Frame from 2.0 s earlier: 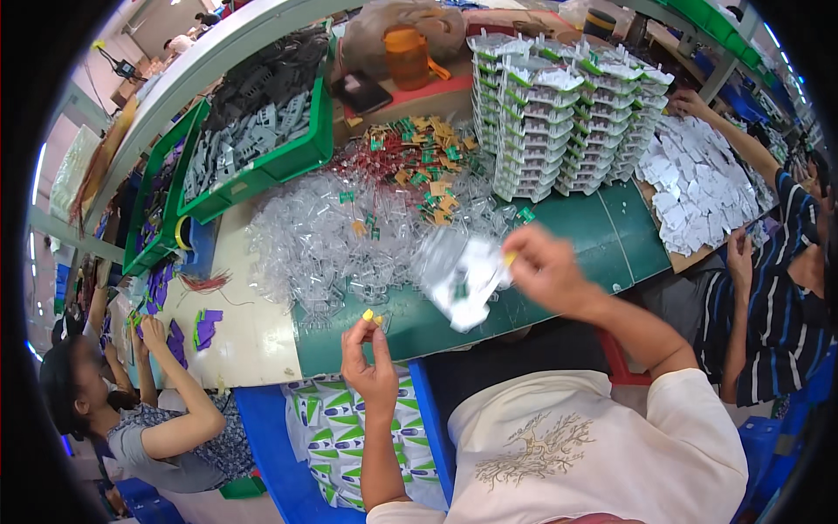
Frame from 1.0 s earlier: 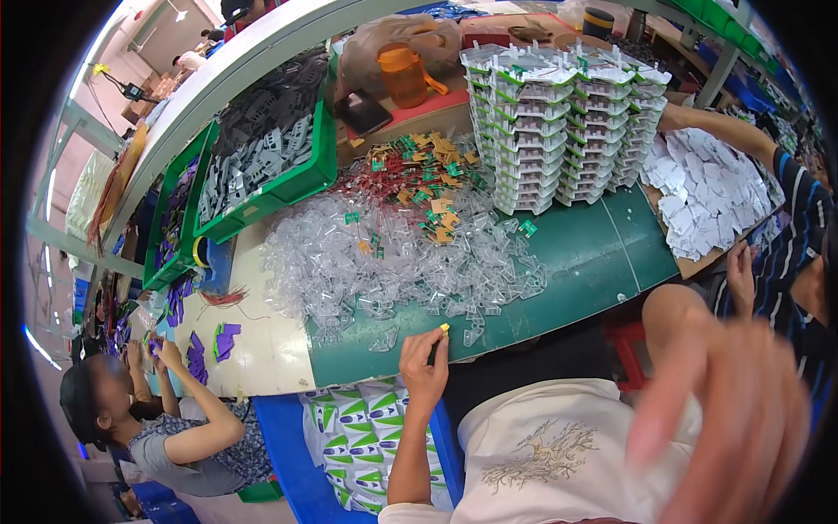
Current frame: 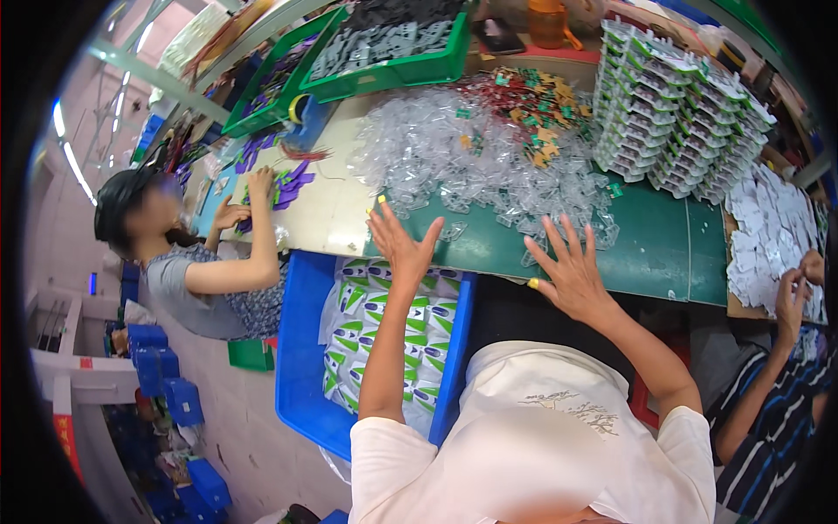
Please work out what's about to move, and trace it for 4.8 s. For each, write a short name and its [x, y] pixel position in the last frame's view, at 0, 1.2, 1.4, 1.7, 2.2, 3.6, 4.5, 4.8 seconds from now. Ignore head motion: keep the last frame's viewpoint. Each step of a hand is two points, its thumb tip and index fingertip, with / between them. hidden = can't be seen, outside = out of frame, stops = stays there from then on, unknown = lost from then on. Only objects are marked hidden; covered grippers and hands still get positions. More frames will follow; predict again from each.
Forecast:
left hand: [445, 225]/[385, 201] [459, 163]/[408, 152] [453, 181]/[405, 171] [483, 197]/[452, 176] [485, 205]/[463, 184] [367, 336]/[346, 343] [325, 371]/[315, 370] [375, 364]/[348, 382]
right hand: [537, 286]/[530, 240] [401, 56]/[394, 37] [344, 56]/[344, 40] [354, 54]/[362, 42] [357, 0]/outside [416, 37]/[386, 68] [486, 161]/[478, 158] [483, 173]/[478, 172]

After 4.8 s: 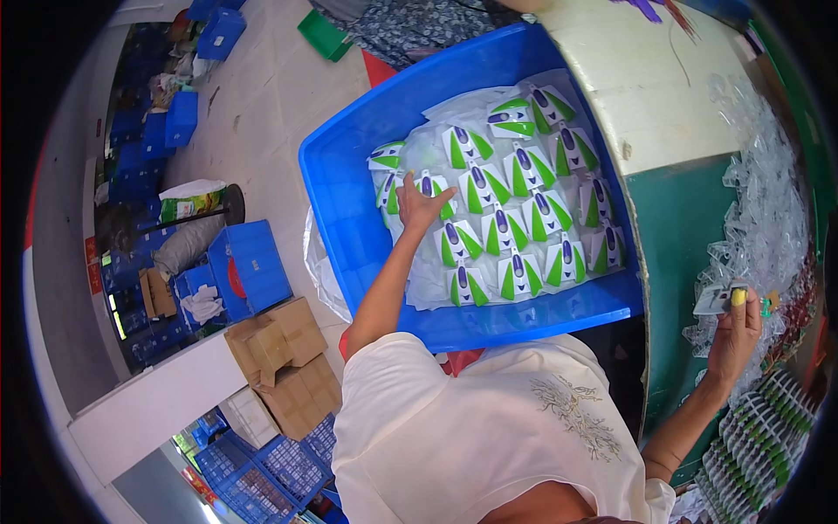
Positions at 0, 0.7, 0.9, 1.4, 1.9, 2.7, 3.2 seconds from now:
white and green plastic shell: [432, 194] [481, 184] [593, 268] [636, 237] [701, 132] stops
white and green plastic shell: [433, 153] [519, 215] [565, 254] [584, 252] [669, 255] [735, 302] [710, 315]
grey plastic plate: [717, 300] [691, 281] [638, 244] [650, 184] [719, 117] stops
left hand: [455, 191]/[408, 171] [491, 215]/[460, 156] [556, 273]/[598, 205] [564, 213]/[604, 188] [650, 230]/[672, 201] [722, 307]/[734, 247] [709, 272]/[722, 272]
right hand: [738, 301]/[737, 286] [708, 290]/[707, 279] [665, 258]/[669, 246] [664, 179]/[663, 162] [751, 187]/[762, 189] unknown

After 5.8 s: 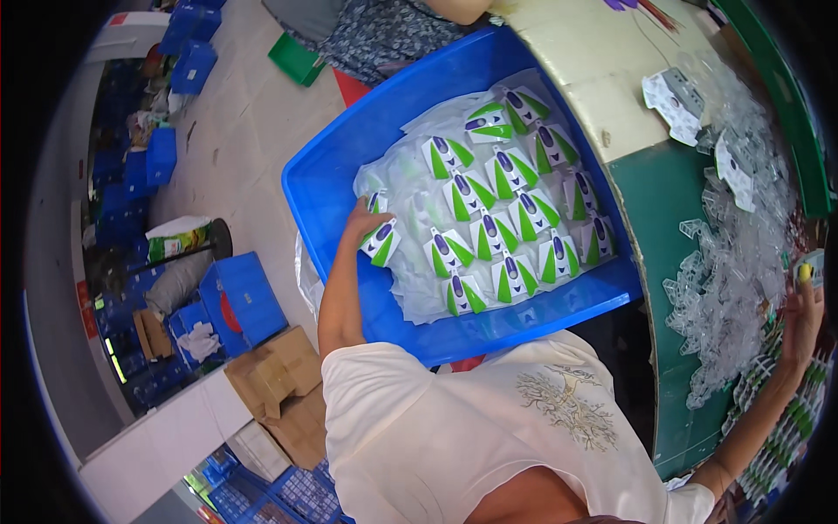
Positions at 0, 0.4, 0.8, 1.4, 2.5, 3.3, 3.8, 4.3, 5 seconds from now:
white and green plastic shell: [377, 204] [506, 199] [619, 266] [708, 139] [707, 110] stops
white and green plastic shell: [380, 242] [479, 277] [564, 314] [576, 370] [685, 244] [697, 240] [764, 150] stops
white and green plastic shell: [526, 109] [526, 109] hidden hidden hidden hidden hidden [497, 108] [510, 100]
grey plastic plate: [809, 269] [720, 258] [635, 231] [711, 110] [706, 91] stops
grey plastic plate: hidden hidden hidden hidden [758, 221] [703, 191] [767, 126] stops
left hand: [394, 217]/[364, 196] [503, 217]/[505, 186] [624, 267]/[642, 254] [613, 325]/[627, 353] [677, 239]/[689, 206] [670, 198]/[675, 200] [546, 193]/[550, 188] [504, 124]/[480, 113] [548, 107]/[498, 91]
right hand: [807, 279]/[807, 258] [733, 284]/[739, 243] [676, 252]/[686, 205] [757, 123]/[760, 103] [789, 224]/[791, 203] [736, 203]/[737, 189] unknown

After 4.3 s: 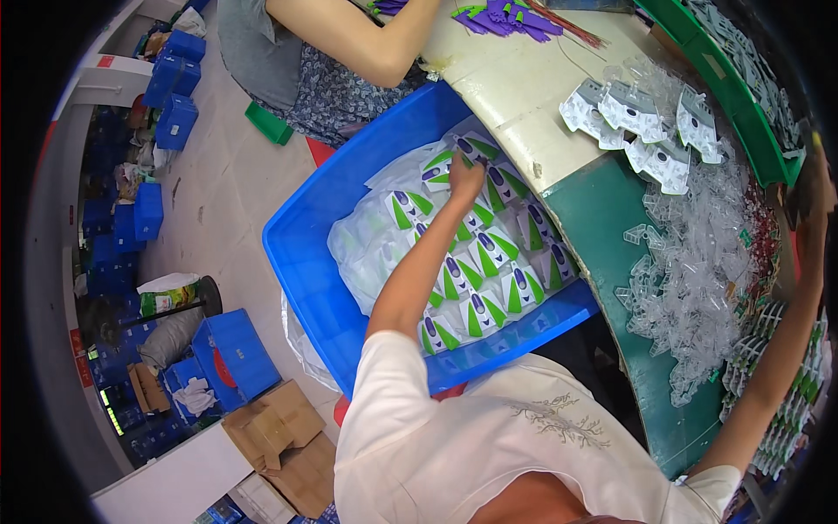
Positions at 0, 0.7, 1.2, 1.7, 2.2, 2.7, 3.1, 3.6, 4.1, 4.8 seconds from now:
white and green plastic shell: [477, 148] [490, 139] [495, 166] [501, 206] [508, 268] [552, 270] [543, 252] [573, 268] [618, 261] [663, 99]
white and green plastic shell: [504, 185] [504, 185] [519, 169] [540, 207] [580, 297] [702, 264] hidden hidden hidden hidden
grey plastic plate: hidden [734, 349] [705, 320] [687, 328] [603, 264] [641, 195] hidden hidden hidden hidden
grey plastic plate: hidden hidden hidden hidden hidden hidden hidden [749, 61] [640, 217] [671, 77]
left hand: [481, 163]/[460, 155] [522, 142]/[477, 132] [515, 168]/[509, 168] [506, 165]/[491, 165] [516, 303]/[556, 242] [548, 273]/[587, 231] [546, 248]/[592, 212] [574, 259]/[606, 239] [607, 258]/[627, 231] [601, 251]/[614, 241]

